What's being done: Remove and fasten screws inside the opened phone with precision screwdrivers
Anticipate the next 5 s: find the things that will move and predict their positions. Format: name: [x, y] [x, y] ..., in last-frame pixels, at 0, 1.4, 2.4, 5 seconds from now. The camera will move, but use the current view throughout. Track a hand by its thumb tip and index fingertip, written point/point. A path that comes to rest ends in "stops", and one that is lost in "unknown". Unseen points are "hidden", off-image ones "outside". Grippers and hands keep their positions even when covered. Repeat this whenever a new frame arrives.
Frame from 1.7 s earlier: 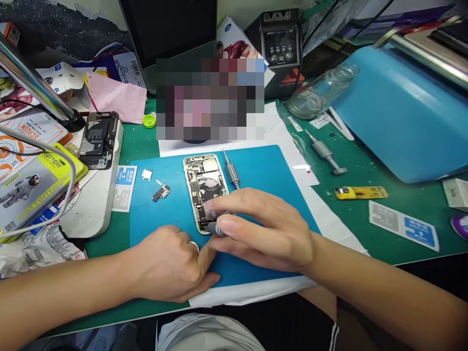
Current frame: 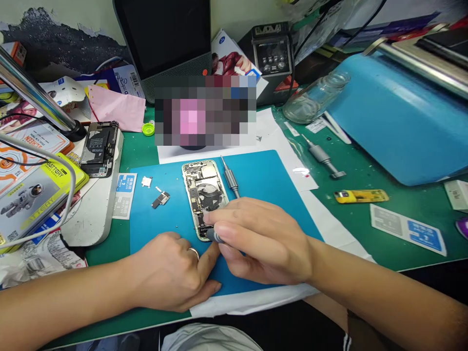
gray precision screwdriver with silver rings: [216, 235] [245, 205] [260, 171] [249, 176]
dark gray precision screwdriver: [230, 177] [230, 177] [230, 177] [268, 259]
left hand: [219, 281]/[206, 265] [202, 228]/[197, 228] [202, 238]/[193, 244] [223, 289]/[202, 281]
right hand: [224, 242]/[208, 235] [235, 215]/[274, 180] [234, 174]/[235, 167] [256, 258]/[237, 262]

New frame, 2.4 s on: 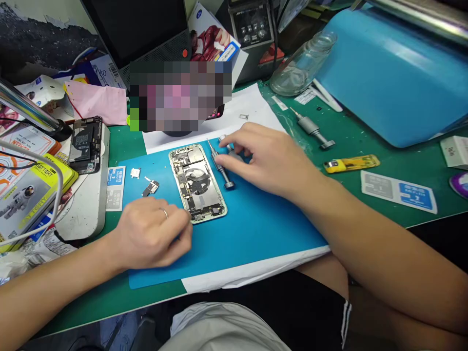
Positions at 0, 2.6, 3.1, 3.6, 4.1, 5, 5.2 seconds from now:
gray precision screwdriver with silver rings: [244, 153] [232, 157] stops
dark gray precision screwdriver: [219, 161] [242, 232] [248, 221] [254, 210] [245, 134] [232, 143] [232, 145]
left hand: [189, 222]/[182, 229] [208, 265]/[192, 261] unknown
right hand: [218, 158]/[220, 152] [227, 231]/[216, 238] unknown

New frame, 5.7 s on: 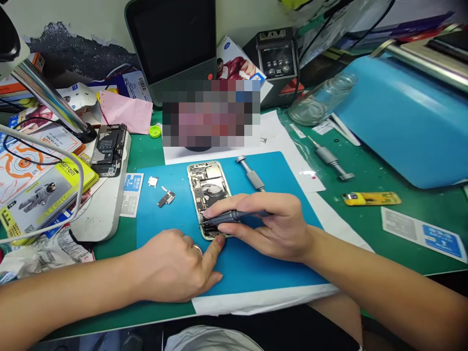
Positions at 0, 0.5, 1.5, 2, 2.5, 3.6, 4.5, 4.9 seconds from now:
dark gray precision screwdriver: [228, 216] [233, 212] [254, 206] [254, 202] [251, 202] [250, 203] [258, 185] [267, 179]
left hand: [221, 274]/[220, 239] [219, 255]/[214, 235] [207, 225]/[208, 222] [204, 224]/[208, 219] [206, 225]/[209, 220] [204, 223]/[206, 220] [209, 224]/[208, 203] [214, 247]/[217, 231]
right hand: [219, 227]/[212, 220] [223, 223]/[229, 212] [241, 219]/[280, 190] [242, 216]/[276, 188] [240, 214]/[270, 188] [242, 215]/[268, 170] [256, 191]/[280, 146] [263, 184]/[299, 133]

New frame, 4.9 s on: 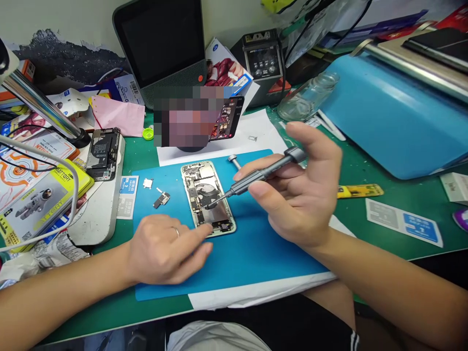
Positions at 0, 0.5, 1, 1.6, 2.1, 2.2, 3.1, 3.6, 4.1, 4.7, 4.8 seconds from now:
dark gray precision screwdriver: [252, 179] [229, 218] [230, 212] [228, 213] [224, 221] [221, 223] [221, 224] [225, 218] [226, 221] [220, 223] [225, 220]
left hand: [207, 245]/[211, 230] [221, 274]/[213, 232] [219, 269]/[212, 231] [219, 266]/[210, 229] [215, 259]/[209, 230] stops
right hand: [250, 183]/[277, 137] [227, 226]/[238, 201] [228, 217]/[228, 194] [228, 219]/[223, 196] [232, 226]/[215, 213] [231, 232]/[214, 226] [231, 230]/[216, 222] [230, 227]/[214, 212] [230, 228]/[214, 217] [229, 227]/[212, 218] [228, 229]/[213, 211]

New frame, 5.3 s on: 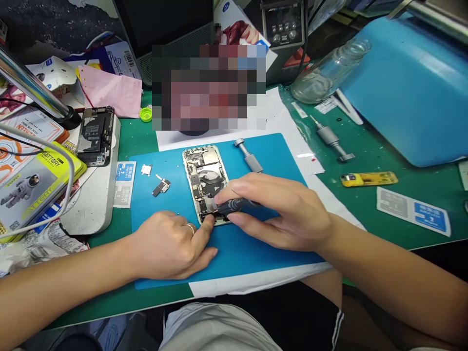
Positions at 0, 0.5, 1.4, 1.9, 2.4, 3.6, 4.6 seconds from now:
dark gray precision screwdriver: [232, 206] [232, 202] [224, 217] [212, 218] [243, 190] [253, 181] [252, 183]
left hand: [215, 247]/[210, 221] [215, 244]/[209, 217] [223, 290]/[221, 276] [217, 291]/[218, 278] [193, 209]/[193, 200] [202, 203]/[207, 202] [204, 207]/[208, 206]
right hand: [231, 213]/[220, 189] [230, 213]/[222, 180] [221, 227]/[242, 237] [215, 229]/[222, 232] [232, 203]/[250, 187] [247, 187]/[274, 173] [245, 191]/[268, 172]

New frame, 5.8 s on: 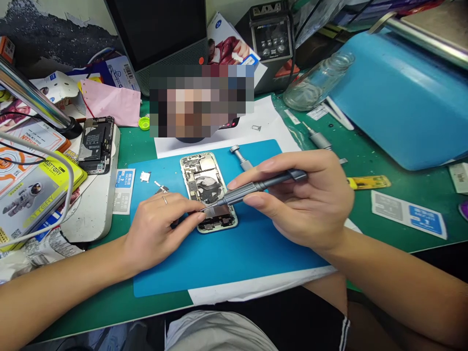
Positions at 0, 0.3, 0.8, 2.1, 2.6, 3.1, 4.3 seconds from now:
dark gray precision screwdriver: [247, 189] [245, 190] [244, 190] [252, 184] [243, 188] [225, 205] [219, 209]
left hand: [203, 214]/[206, 211] [203, 216]/[206, 212] [202, 216]/[205, 213] [218, 267]/[214, 252] [215, 257]/[214, 235] [216, 253]/[210, 226] [216, 250]/[207, 226]
right hand: [239, 198]/[261, 173] [239, 199]/[260, 174] [242, 199]/[256, 164] [248, 189]/[278, 154] [239, 195]/[262, 155] [224, 213]/[234, 177] [221, 218]/[215, 191]

